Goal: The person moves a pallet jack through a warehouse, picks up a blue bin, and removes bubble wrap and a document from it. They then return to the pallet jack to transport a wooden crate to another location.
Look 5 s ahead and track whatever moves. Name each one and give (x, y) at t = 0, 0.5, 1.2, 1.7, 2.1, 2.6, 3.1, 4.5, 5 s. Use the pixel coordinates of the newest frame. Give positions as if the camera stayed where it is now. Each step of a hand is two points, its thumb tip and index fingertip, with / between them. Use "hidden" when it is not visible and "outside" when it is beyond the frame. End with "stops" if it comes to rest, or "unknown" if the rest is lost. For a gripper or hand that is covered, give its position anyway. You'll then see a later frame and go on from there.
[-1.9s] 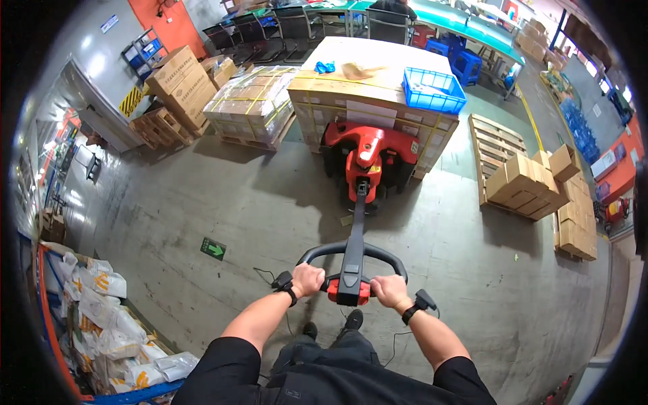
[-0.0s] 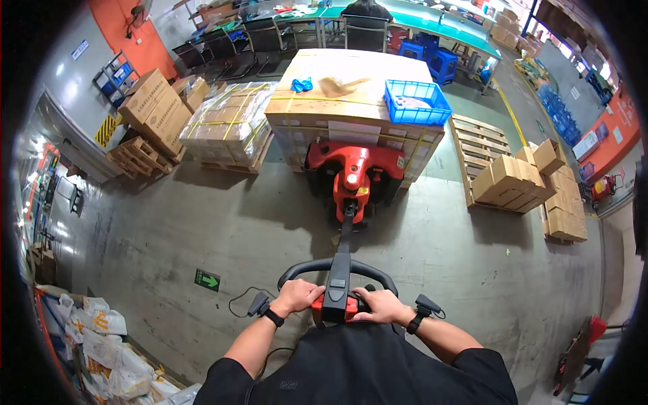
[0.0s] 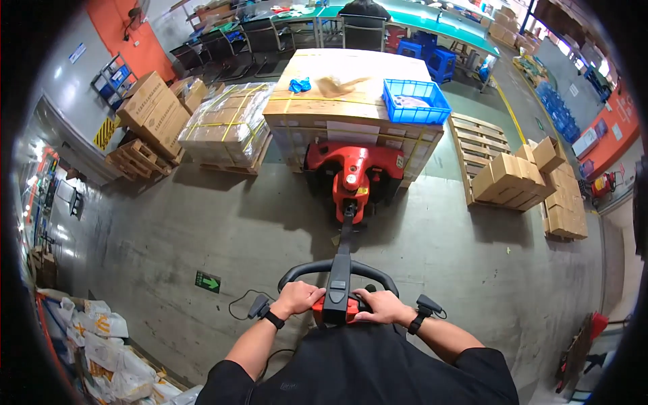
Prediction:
blue plastic bin: (415, 102) (415, 102) (415, 102) (412, 108) (425, 102) (389, 58) (287, 45) (221, 109) (221, 109)
blue rubber gloves: (300, 85) (300, 85) (300, 85) (300, 85) (300, 85) (300, 85) (300, 85) (270, 95) (220, 114)
clear bubble wrap: (341, 79) (341, 79) (341, 79) (341, 79) (341, 79) (341, 79) (341, 79) (341, 79) (356, 82)
pink paper document: (412, 101) (412, 101) (412, 101) (412, 101) (422, 103) (385, 49) (268, 30) (219, 106) (219, 106)
left hand: (325, 290)/(317, 298) (322, 275)/(313, 286) (283, 153)/(294, 179) (295, 122)/(300, 133) (278, 135)/(286, 138) (263, 97)/(276, 98) (262, 74)/(280, 77) (249, 93)/(254, 98) (221, 102)/(221, 104)
right hand: (354, 317)/(356, 291) (355, 308)/(341, 272) (415, 125)/(412, 132) (409, 122)/(406, 126) (443, 127)/(443, 128) (440, 89)/(437, 91) (333, 98)/(345, 103) (268, 92)/(270, 91) (367, 76)/(373, 88)

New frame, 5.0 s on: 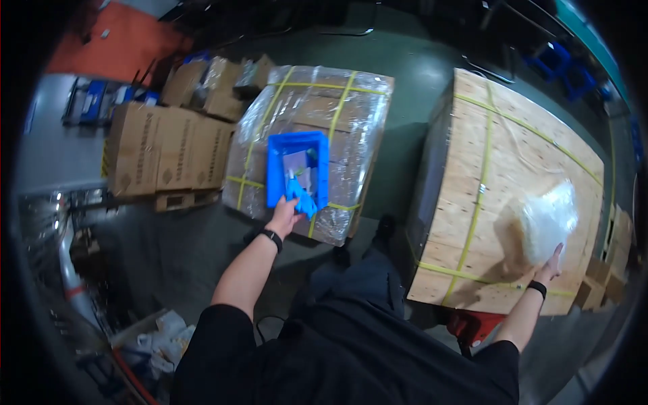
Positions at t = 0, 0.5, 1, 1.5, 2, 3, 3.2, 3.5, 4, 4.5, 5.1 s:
blue rubber gloves: (301, 197) (298, 171) (298, 171) (298, 171) (298, 171) hidden hidden hidden hidden hidden hidden
clear bubble wrap: (545, 223) (525, 180) (342, 154) (378, 211) (361, 228) (299, 176) (297, 172) (295, 187) (292, 182) (282, 185) (292, 209)
pink paper document: (296, 165) (296, 165) (296, 165) (296, 165) (301, 177) (252, 173) (258, 162) (267, 159) (283, 152) stops
left hand: (304, 196)/(302, 191) (304, 240)/(306, 241) (291, 269)/(295, 269) (301, 196)/(304, 194) (314, 185)/(317, 185) (257, 182)/(260, 178) (260, 173)/(263, 169) (259, 172)/(263, 169) (283, 187)/(284, 186) (283, 208)/(279, 196) (278, 184)/(276, 175)
right hand: (562, 247)/(555, 253) (518, 217)/(521, 211) (362, 181)/(379, 166) (401, 248)/(413, 233) (386, 276)/(398, 260) (312, 199)/(330, 181) (311, 196)/(332, 178) (315, 203)/(331, 186) (321, 182)/(324, 172) (303, 182)/(306, 162) (391, 341)/(394, 336)

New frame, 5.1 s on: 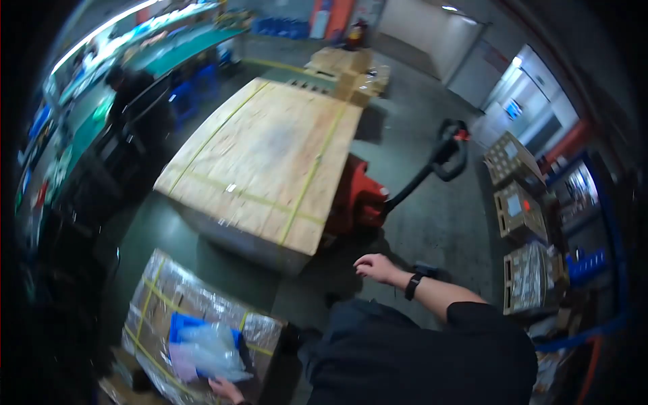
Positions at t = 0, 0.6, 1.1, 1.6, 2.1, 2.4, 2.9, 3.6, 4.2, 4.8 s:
red electric pallet jack: (367, 202) (367, 202) (376, 197) (377, 195) (380, 195) (388, 189) (385, 180) (391, 184) (389, 188) (388, 188)
left hand: (214, 377)/(205, 378) (355, 252)/(351, 249) (436, 171)/(428, 160) (435, 172)/(430, 165) (443, 174)/(432, 167) (450, 160)/(440, 153) (465, 181)/(444, 170) (469, 197)/(457, 177) (481, 189)/(467, 174) (483, 190)/(468, 175)
right hand: (355, 269)/(351, 267) (449, 237)/(447, 248) (509, 229)/(506, 231) (510, 192)/(507, 194) (485, 150)/(480, 148) (458, 135)/(452, 127) (461, 148)/(448, 156) (465, 163)/(457, 173) (473, 164)/(465, 172) (474, 165)/(466, 172)

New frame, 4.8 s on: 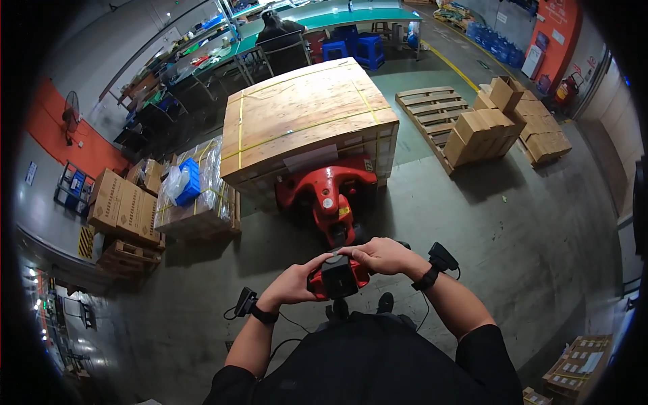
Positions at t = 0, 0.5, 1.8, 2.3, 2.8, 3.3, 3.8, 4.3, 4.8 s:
red electric pallet jack: (330, 205) (328, 208) (332, 212) (333, 214) (340, 217) (358, 214) (351, 223) (365, 264) (394, 351)
large wooden crate with yellow straps: (307, 124) (307, 124) (307, 124) (307, 124) (307, 124) (307, 124) (312, 129) (321, 148) (347, 232)
left hand: (327, 299)/(332, 255) (330, 299)/(335, 255) (335, 312)/(339, 271) (333, 314)/(338, 273) (335, 314)/(338, 272) (326, 312)/(320, 299) (328, 327)/(323, 321) (336, 362)/(332, 358) outside
right hand: (352, 253)/(341, 251) (354, 256)/(343, 254) (359, 274)/(347, 267) (356, 276)/(346, 268) (366, 301)/(355, 265) (373, 309)/(378, 283) (379, 332)/(385, 306) (385, 371)/(392, 344) outside

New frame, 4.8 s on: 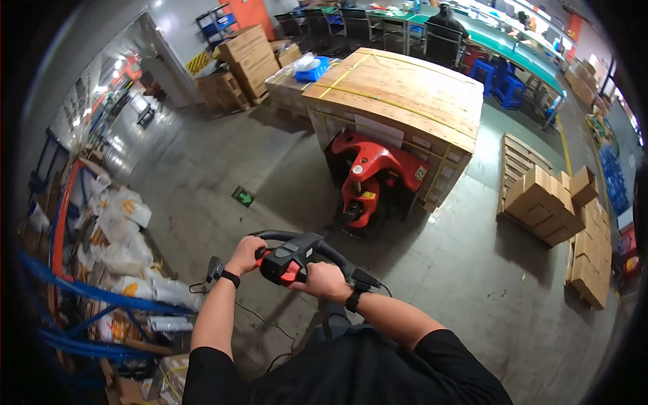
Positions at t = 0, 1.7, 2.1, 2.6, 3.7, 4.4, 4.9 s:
red electric pallet jack: (362, 184) outside outside outside hidden hidden hidden
large wooden crate with yellow straps: (395, 111) outside outside outside hidden hidden hidden
left hand: (266, 256)/(265, 251) outside outside outside unknown
right hand: (291, 288)/(314, 279) outside outside outside unknown

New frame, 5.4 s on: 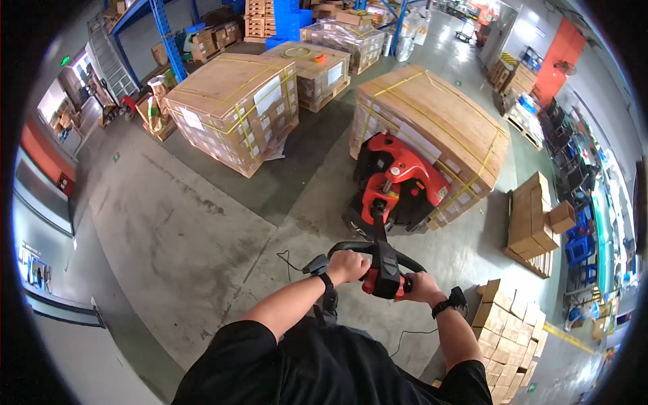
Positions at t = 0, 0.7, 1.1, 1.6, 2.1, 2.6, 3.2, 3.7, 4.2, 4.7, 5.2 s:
red electric pallet jack: (388, 187) (339, 288) (287, 324) (273, 334) (245, 326) (219, 342) (219, 322) (217, 309) (184, 319) (123, 306) (92, 284)
large wooden crate with yellow straps: (430, 137) (382, 220) (306, 267) (276, 281) (244, 254) (224, 251) (241, 209) (239, 192) (196, 217) (125, 236) (87, 240)
left hand: (369, 262)/(357, 269) (292, 354)/(282, 354) (210, 347)/(211, 343) (182, 402)/(183, 402) (146, 352)/(148, 358) (180, 385)/(181, 379) (155, 325)/(154, 323) (157, 331)/(163, 334) (137, 317)/(141, 319) (106, 268)/(108, 271) (90, 234)/(92, 236)
right hand: (395, 302)/(407, 286) (315, 401)/(338, 384) (270, 404)/(289, 399) (275, 401)/(282, 391) outside outside (162, 382)/(186, 385) (163, 378)/(182, 384) (139, 360)/(153, 368) (92, 301)/(104, 314) (74, 256)/(83, 270)

